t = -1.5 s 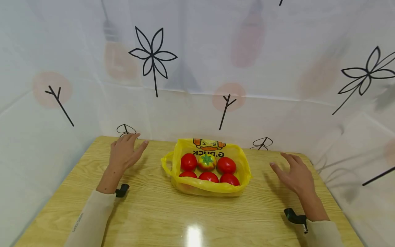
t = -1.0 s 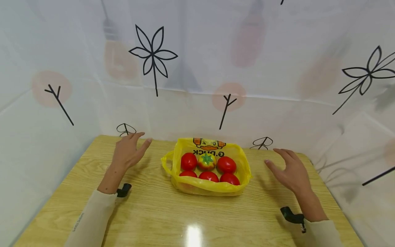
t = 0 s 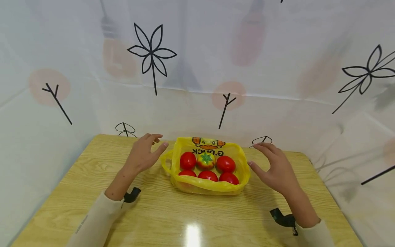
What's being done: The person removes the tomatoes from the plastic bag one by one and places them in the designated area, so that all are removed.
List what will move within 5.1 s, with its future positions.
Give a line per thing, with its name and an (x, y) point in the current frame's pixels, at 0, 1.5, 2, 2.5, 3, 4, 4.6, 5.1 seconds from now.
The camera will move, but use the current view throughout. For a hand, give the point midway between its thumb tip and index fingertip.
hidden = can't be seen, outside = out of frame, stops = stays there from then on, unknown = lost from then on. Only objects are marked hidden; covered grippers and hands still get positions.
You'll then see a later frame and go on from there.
red tomato: (229, 179) (229, 179) (227, 179) (227, 181) (228, 181) (234, 173) (240, 164) (246, 157)
left hand: (170, 141) (184, 153) stops
right hand: (257, 156) (230, 175) (229, 182) (231, 185) (231, 185) (234, 177) (241, 167) (249, 159)

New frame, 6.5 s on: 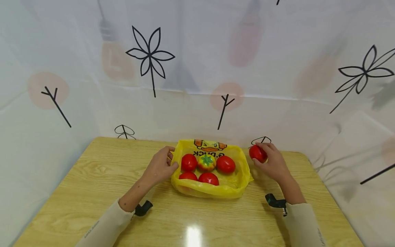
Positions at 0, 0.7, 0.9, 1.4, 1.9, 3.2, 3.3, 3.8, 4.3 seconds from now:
right hand: (261, 153) (258, 156) (258, 156) (259, 153) (254, 151) (214, 178) (213, 179) (212, 183) (212, 184)

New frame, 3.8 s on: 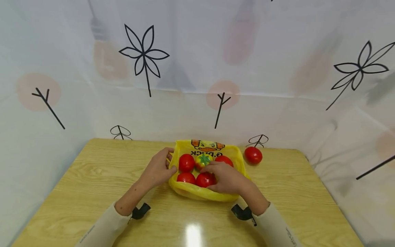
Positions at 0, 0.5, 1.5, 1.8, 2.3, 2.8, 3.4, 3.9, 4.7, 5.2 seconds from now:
red tomato: (206, 180) (206, 180) (220, 166) (228, 161) (236, 157) (244, 152) (253, 150) (261, 149) (270, 148) (274, 151)
right hand: (209, 183) (210, 184) (225, 168) (234, 163) (241, 158) (250, 153) (258, 150) (267, 148) (276, 148) (279, 150)

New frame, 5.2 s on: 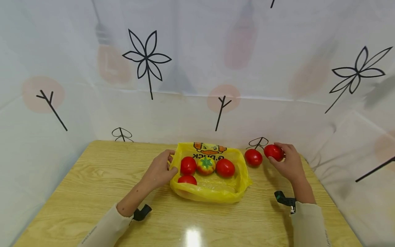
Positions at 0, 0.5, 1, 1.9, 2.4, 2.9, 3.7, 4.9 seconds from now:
right hand: (279, 152) (277, 156) (277, 157) (277, 156) (274, 151) (261, 149) (236, 157) (226, 171)

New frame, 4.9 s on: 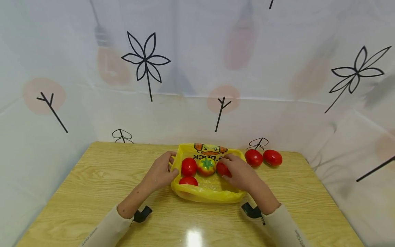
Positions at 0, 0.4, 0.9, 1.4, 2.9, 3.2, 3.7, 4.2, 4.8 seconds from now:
red tomato: (223, 169) (223, 168) (224, 168) (226, 165) (243, 155) (249, 154) (260, 154) (272, 153) (283, 152)
right hand: (227, 171) (228, 170) (228, 168) (230, 167) (246, 158) (254, 156) (264, 155) (276, 154) (288, 151)

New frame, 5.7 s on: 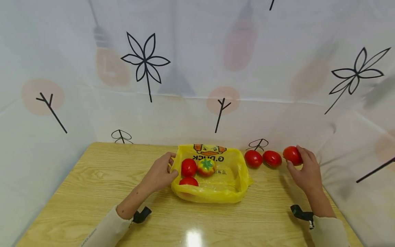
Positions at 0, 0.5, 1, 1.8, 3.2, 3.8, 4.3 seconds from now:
right hand: (300, 154) (300, 159) (297, 160) (296, 160) (265, 156) (247, 163) (227, 170)

